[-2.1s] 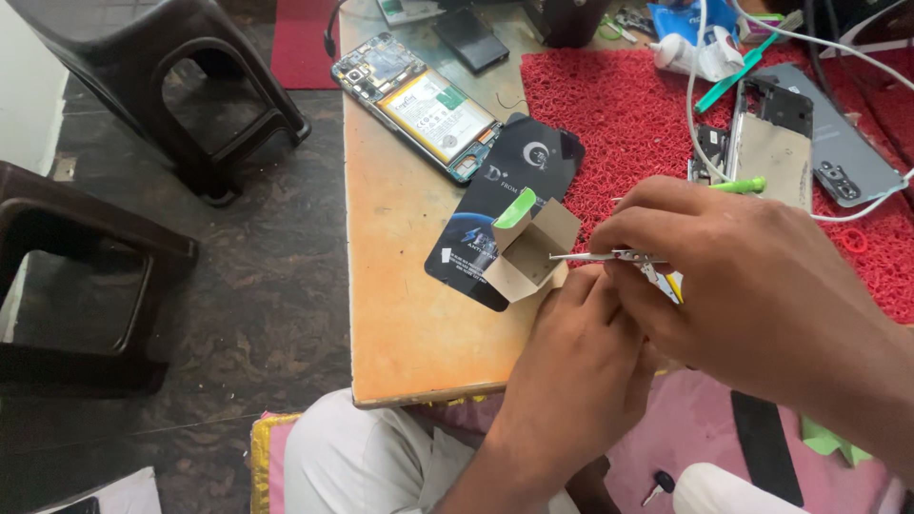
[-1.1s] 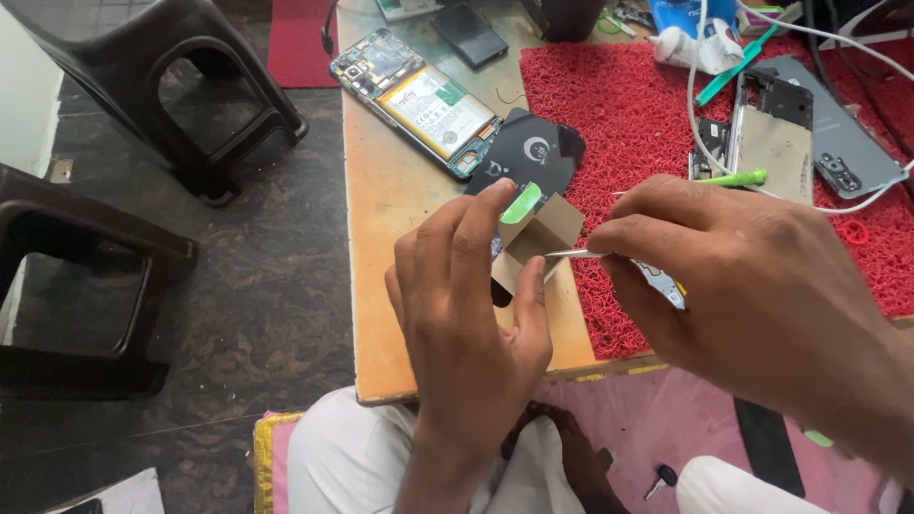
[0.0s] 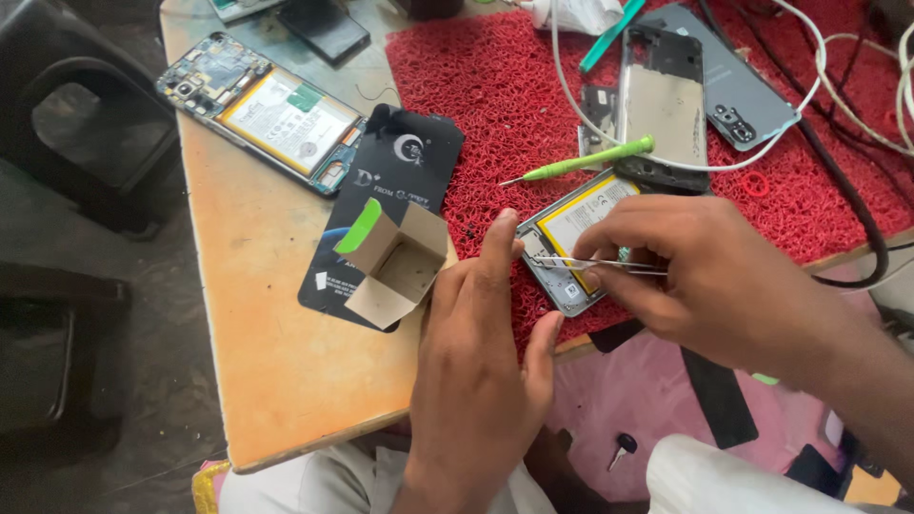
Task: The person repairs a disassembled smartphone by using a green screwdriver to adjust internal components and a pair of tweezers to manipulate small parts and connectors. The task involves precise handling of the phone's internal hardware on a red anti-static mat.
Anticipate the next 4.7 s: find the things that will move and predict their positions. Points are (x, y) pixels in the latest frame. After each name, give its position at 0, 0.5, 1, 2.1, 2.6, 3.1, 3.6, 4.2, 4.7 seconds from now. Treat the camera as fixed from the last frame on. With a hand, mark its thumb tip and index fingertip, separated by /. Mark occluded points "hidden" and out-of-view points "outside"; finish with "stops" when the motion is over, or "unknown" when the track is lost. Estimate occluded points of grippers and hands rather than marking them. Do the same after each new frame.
metal tweezers: (597, 264) (588, 274) (583, 276) (586, 275) (478, 269) (469, 273) (476, 278) (475, 275) (481, 273)
left hand: (553, 323)/(496, 211) (556, 320)/(498, 208) (554, 322)/(500, 207) (552, 323)/(497, 210) (550, 335)/(541, 276) (552, 362)/(536, 293) (377, 326)/(318, 249) (391, 300)/(307, 219) (398, 285)/(335, 209)
right hand: (601, 281)/(587, 250) (583, 287)/(585, 268) (580, 292)/(583, 273) (586, 292)/(587, 276) (486, 281)/(475, 250) (473, 295)/(458, 262) (468, 297)/(461, 262) (476, 301)/(458, 264) (477, 299)/(462, 264)

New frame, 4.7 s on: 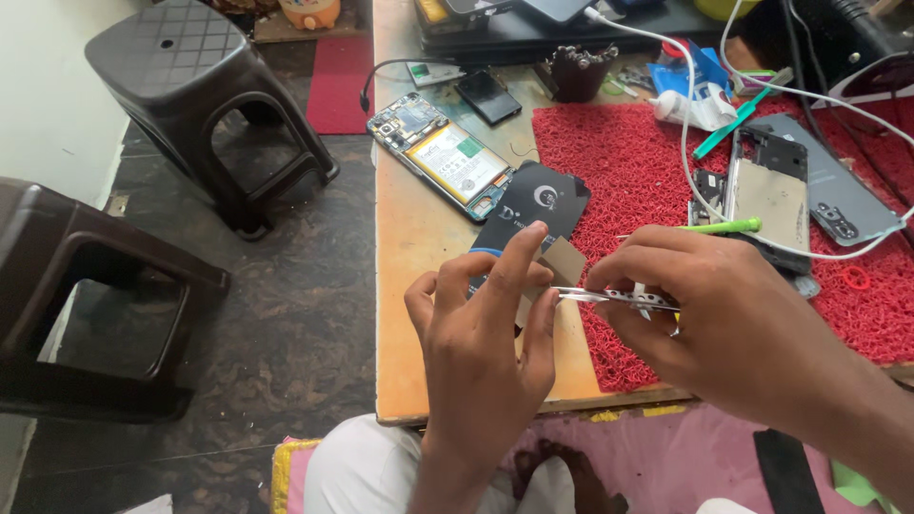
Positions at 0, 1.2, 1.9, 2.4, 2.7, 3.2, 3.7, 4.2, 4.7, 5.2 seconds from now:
metal tweezers: (614, 297) (715, 288) (702, 284) (694, 292) (700, 294) (693, 290) (684, 286) (684, 282) (682, 279) (690, 280)
left hand: (553, 292)/(533, 223) (685, 351)/(645, 247) (685, 347)/(633, 237) (684, 351)/(634, 237) (685, 350)/(638, 238) stops
right hand: (608, 318)/(597, 288) (702, 297)/(700, 271) (691, 289)/(691, 265) (679, 295)/(686, 278) (685, 294)/(691, 282) (685, 296)/(692, 289) (684, 294)/(683, 280) stops

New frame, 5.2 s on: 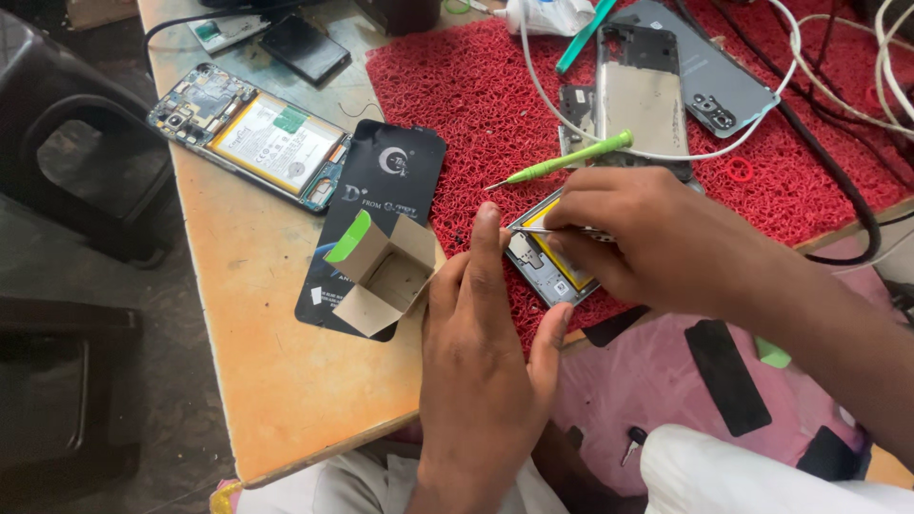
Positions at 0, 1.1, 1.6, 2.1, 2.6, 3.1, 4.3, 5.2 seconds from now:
metal tweezers: (557, 231) (542, 240) (545, 238) (541, 234) (540, 231) (543, 229) (555, 227) (537, 229)
left hand: (567, 315)/(476, 209) (559, 314)/(462, 210) (566, 310)/(445, 218) (566, 306)/(448, 213) (567, 307)/(454, 212) (566, 307)/(454, 212) (569, 307)/(458, 213) (558, 308)/(483, 205)

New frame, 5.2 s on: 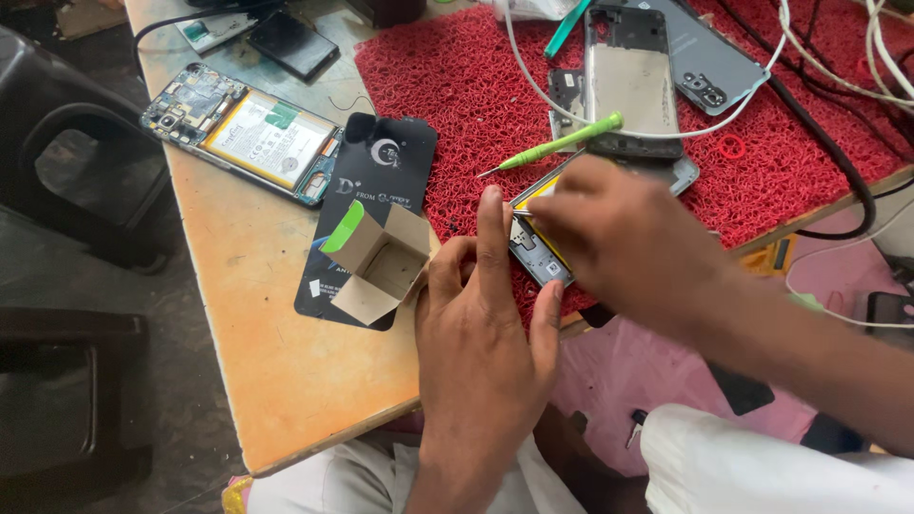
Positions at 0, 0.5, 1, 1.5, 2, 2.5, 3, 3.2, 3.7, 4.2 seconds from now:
metal tweezers: (531, 214) (553, 214) (541, 215) (567, 200) (433, 255) (447, 265) (445, 265) (446, 266) (663, 196) (631, 263)
left hand: (555, 292)/(476, 191) (558, 286)/(452, 194) (559, 288)/(449, 199) (564, 288)/(452, 200) (555, 319)/(524, 261) (545, 325)/(517, 269) (395, 287)/(272, 233) (387, 287)/(267, 230) (526, 326)/(482, 248) (554, 298)/(501, 204)
right hand: (548, 231)/(532, 205) (547, 222)/(539, 205) (547, 233)/(540, 212) (553, 205)/(548, 186) (480, 279)/(445, 242) (448, 288)/(436, 258) (451, 284)/(433, 257) (455, 281)/(437, 258) (634, 223)/(630, 196) (621, 285)/(613, 258)

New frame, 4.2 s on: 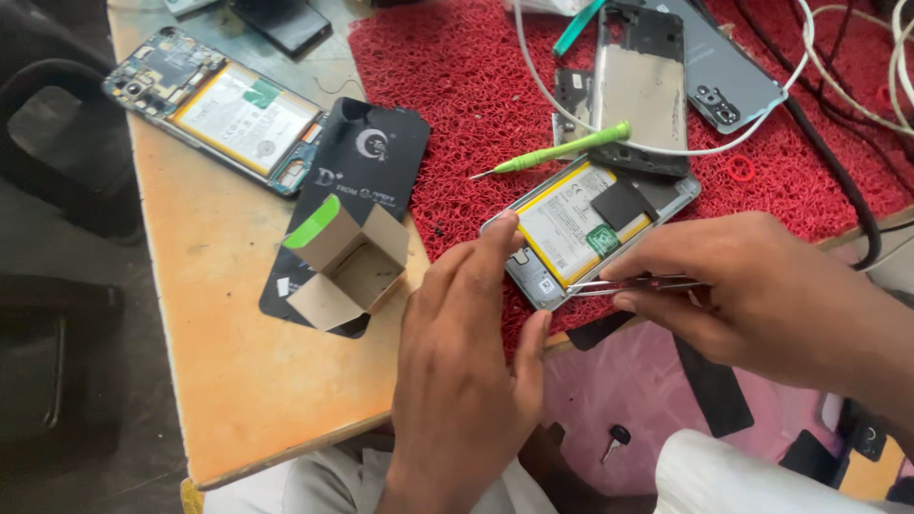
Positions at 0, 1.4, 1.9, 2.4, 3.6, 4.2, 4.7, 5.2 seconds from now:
metal tweezers: (631, 286) (625, 298) (623, 301) (627, 297) (617, 279) (607, 286) (603, 300) (587, 319)
left hand: (544, 319)/(495, 213) (543, 317)/(482, 204) (542, 317)/(484, 209) (545, 318)/(485, 211) stops
right hand: (618, 309)/(612, 278) (613, 320)/(610, 296) (609, 322)/(605, 293) (613, 311)/(606, 283) (598, 308)/(595, 273) (586, 309)/(602, 283) (586, 315)/(604, 292) (566, 334)/(581, 335)

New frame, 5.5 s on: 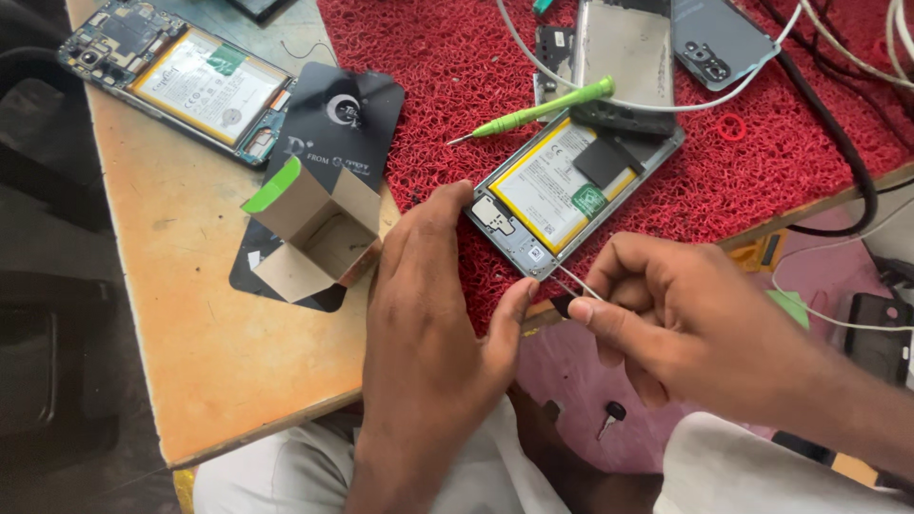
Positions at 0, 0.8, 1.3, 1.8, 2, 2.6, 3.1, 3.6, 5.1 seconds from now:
metal tweezers: (591, 296) (600, 294) (595, 291) (634, 294) (626, 293) (601, 299) (621, 275) (623, 284) (368, 226)
opened gray smartphone with yellow-edged battery: (573, 184) (573, 188) (576, 187) (578, 190) (574, 187) (578, 185) (574, 182) (572, 185) (604, 149)
left hand: (524, 285)/(460, 186) (538, 286)/(479, 199) (542, 291)/(481, 182) (562, 293)/(558, 192) (562, 284)/(572, 196) (556, 279)/(533, 184) (549, 280)/(537, 191) (540, 283)/(534, 184) (530, 304)/(518, 247)
right hand: (577, 316)/(593, 316) (596, 315)/(605, 311) (583, 308)/(603, 319) (610, 316)/(623, 305) (600, 312)/(617, 311) (587, 309)/(601, 311) (604, 287)/(605, 280) (602, 297)/(612, 274) (347, 252)/(367, 205)

